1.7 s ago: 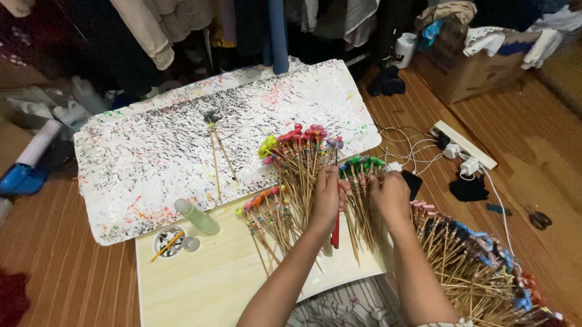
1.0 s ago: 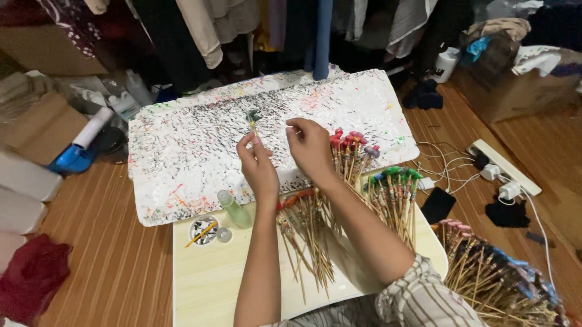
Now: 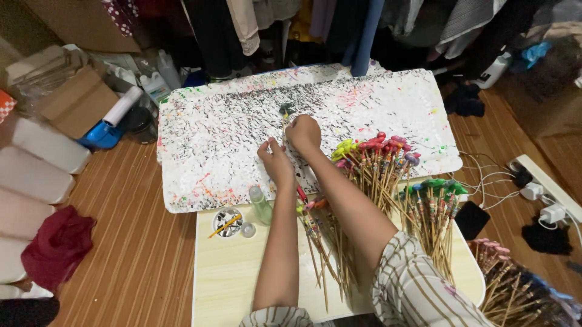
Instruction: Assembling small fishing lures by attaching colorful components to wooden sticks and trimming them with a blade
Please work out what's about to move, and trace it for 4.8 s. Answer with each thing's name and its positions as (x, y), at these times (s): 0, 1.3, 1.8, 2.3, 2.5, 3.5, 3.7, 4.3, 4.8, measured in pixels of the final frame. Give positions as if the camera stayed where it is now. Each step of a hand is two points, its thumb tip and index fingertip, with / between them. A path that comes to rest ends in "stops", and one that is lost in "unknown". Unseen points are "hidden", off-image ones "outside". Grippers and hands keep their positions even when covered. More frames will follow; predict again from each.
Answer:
red-handled knife: (291, 176) (315, 170) (306, 179) (315, 180) (315, 181) (315, 183) (315, 182) (315, 182) (317, 177)
wooden stick with small dark green lure: (296, 150) (369, 180) (376, 188) (383, 195) (384, 195) (383, 197) (383, 197) (382, 196) (370, 205)
left hand: (271, 138)/(268, 141) (318, 161)/(324, 154) (312, 166)/(316, 149) (319, 177)/(319, 150) (320, 178)/(322, 153) (321, 178)/(323, 156) (321, 177)/(323, 155) (321, 179)/(323, 156) (321, 176)/(314, 160)
right hand: (291, 130)/(292, 130) (343, 148)/(338, 148) (344, 160)/(334, 163) (348, 172)/(334, 168) (349, 174)/(336, 172) (350, 174)/(334, 172) (350, 174)/(336, 170) (351, 175)/(337, 174) (333, 185)/(324, 180)

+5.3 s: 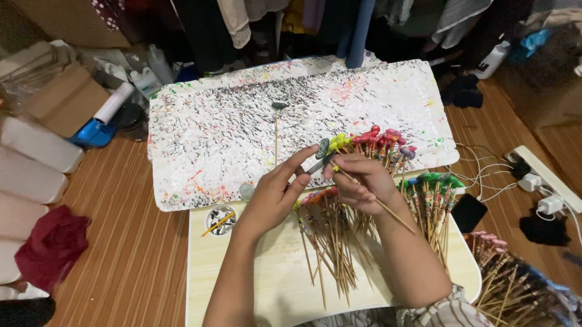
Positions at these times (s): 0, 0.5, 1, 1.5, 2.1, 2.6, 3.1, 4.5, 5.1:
wooden stick with small dark green lure: (367, 191) (356, 205) (365, 193) (358, 198) (361, 198) (362, 197) (361, 196) (353, 206) (362, 196)
left hand: (309, 175)/(317, 146) (311, 174)/(302, 160) (310, 173)/(316, 143) (311, 173)/(311, 147) (306, 175)/(312, 147) (303, 169)/(315, 140) (305, 169)/(316, 141) (308, 172)/(304, 133) (300, 177)/(295, 138)
right hand: (340, 160)/(328, 174) (318, 184)/(312, 187) (338, 161)/(331, 175) (331, 168)/(323, 179) (334, 170)/(324, 172) (338, 162)/(324, 169) (336, 160)/(328, 170) (315, 186)/(311, 187) (326, 167)/(321, 163)

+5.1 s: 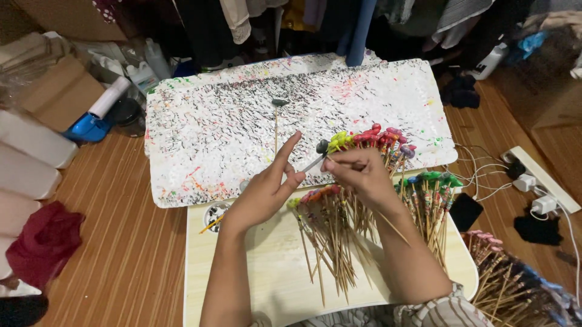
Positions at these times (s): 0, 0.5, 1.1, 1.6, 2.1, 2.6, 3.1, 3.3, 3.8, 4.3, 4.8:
red-handled knife: (302, 173) (303, 175) (304, 167) (308, 164) (296, 166) (299, 173) (301, 175) (300, 176) (302, 176) (295, 174) (282, 175)
wooden stick with small dark green lure: (363, 195) (365, 197) (356, 191) (346, 201) (335, 185) (331, 188) (331, 188) (331, 188) (332, 188) (329, 188) (324, 190)
left hand: (302, 176)/(297, 136) (304, 176)/(296, 137) (306, 165)/(295, 131) (308, 162)/(296, 125) (314, 158)/(302, 158) (310, 161)/(308, 153) (310, 163)/(308, 154) (309, 162)/(308, 153) (310, 160)/(312, 153) (309, 158)/(308, 155) (301, 159)/(300, 153)
right hand: (327, 166)/(322, 162) (328, 169)/(321, 170) (324, 163)/(315, 165) (310, 176)/(305, 182) (330, 158)/(317, 151) (322, 160)/(312, 156) (318, 161)/(308, 172) (316, 160)/(309, 173) (316, 163)/(309, 175) (316, 163)/(307, 167) (309, 169)/(304, 165)

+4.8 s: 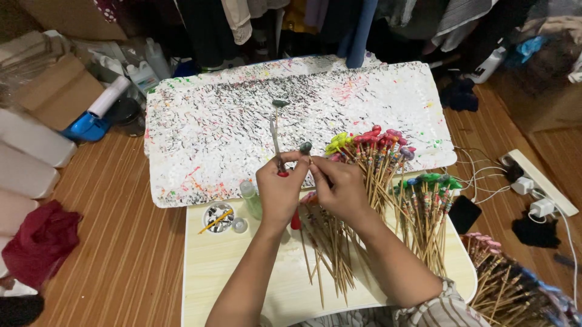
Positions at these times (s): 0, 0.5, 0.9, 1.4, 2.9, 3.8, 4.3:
red-handled knife: (284, 174) (289, 174) (300, 171) (309, 176) (414, 200) (393, 197) (297, 175)
wooden stick with small dark green lure: (326, 190) (326, 190) (325, 187) (330, 185) (458, 222) hidden hidden
left hand: (303, 158)/(302, 152) (303, 162)/(307, 160) (311, 164)/(310, 167) (319, 173)/(317, 174) (437, 184)/(429, 178) (420, 178)/(410, 167) (307, 152)/(295, 143)
right hand: (312, 169)/(306, 164) (311, 166)/(307, 163) (320, 161)/(319, 157) (325, 158)/(326, 155) (454, 194)/(454, 190) (436, 174)/(435, 167) (315, 143)/(310, 138)

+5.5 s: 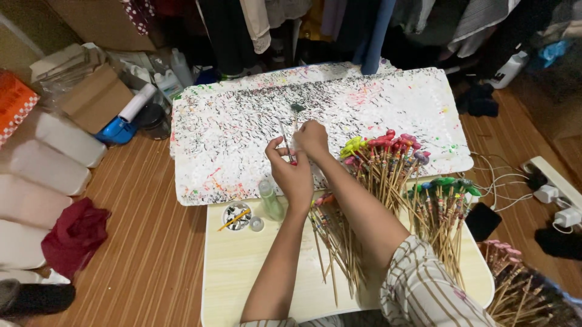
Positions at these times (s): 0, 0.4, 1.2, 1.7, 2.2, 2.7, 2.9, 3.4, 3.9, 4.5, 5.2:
red-handled knife: (293, 162) (302, 166) (303, 171) (314, 171) (317, 179) (325, 181) (325, 181) (323, 180) (323, 181) stops
wooden stick with larger dark green lure: (299, 143) (332, 140) (361, 184) (377, 193) (380, 200) stops
left hand: (299, 154)/(282, 138) (310, 156)/(297, 142) (313, 161)/(305, 144) (316, 165)/(315, 146) (320, 176)/(320, 156) (325, 180)/(322, 161) (324, 180)/(322, 161) (322, 179)/(319, 162) (322, 179)/(318, 162) (324, 181)/(330, 156) (322, 179)/(331, 146)
right hand: (298, 136)/(300, 137) (320, 125)/(316, 127) (346, 158)/(335, 161) (349, 161)/(334, 160) (346, 170)/(337, 174) (347, 177)/(342, 180) (346, 177)/(341, 184) (344, 176)/(341, 186) (343, 176)/(341, 185) (353, 170)/(346, 181) (355, 168)/(347, 176)

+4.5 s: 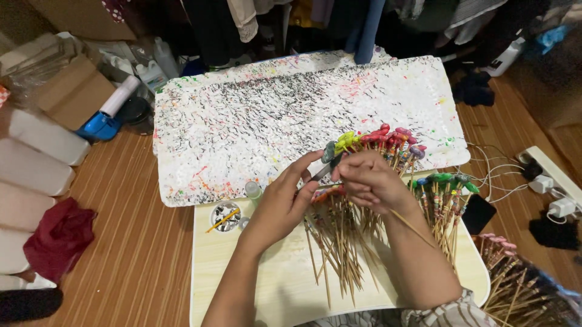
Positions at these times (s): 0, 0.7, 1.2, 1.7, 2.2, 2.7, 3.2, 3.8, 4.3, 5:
wooden stick with larger dark green lure: (379, 200) (374, 200) (365, 203) (363, 212) (367, 208) (357, 215) (371, 209) (370, 209) (368, 210) (372, 206)
left hand: (312, 183)/(318, 155) (310, 182)/(319, 145) (307, 178)/(312, 150) (308, 182)/(309, 155) (309, 178)/(317, 151) (312, 180)/(302, 165) (305, 174)/(320, 145) (305, 174)/(317, 144) (306, 179)/(312, 150) (304, 183)/(316, 153)
right hand: (344, 168)/(337, 181) (345, 166)/(337, 175) (334, 169)/(324, 175) (329, 174)/(322, 184) (340, 169)/(330, 180) (318, 186)/(315, 191) (338, 169)/(330, 176) (338, 168)/(328, 175) (337, 170)/(326, 179) (339, 175)/(328, 177)

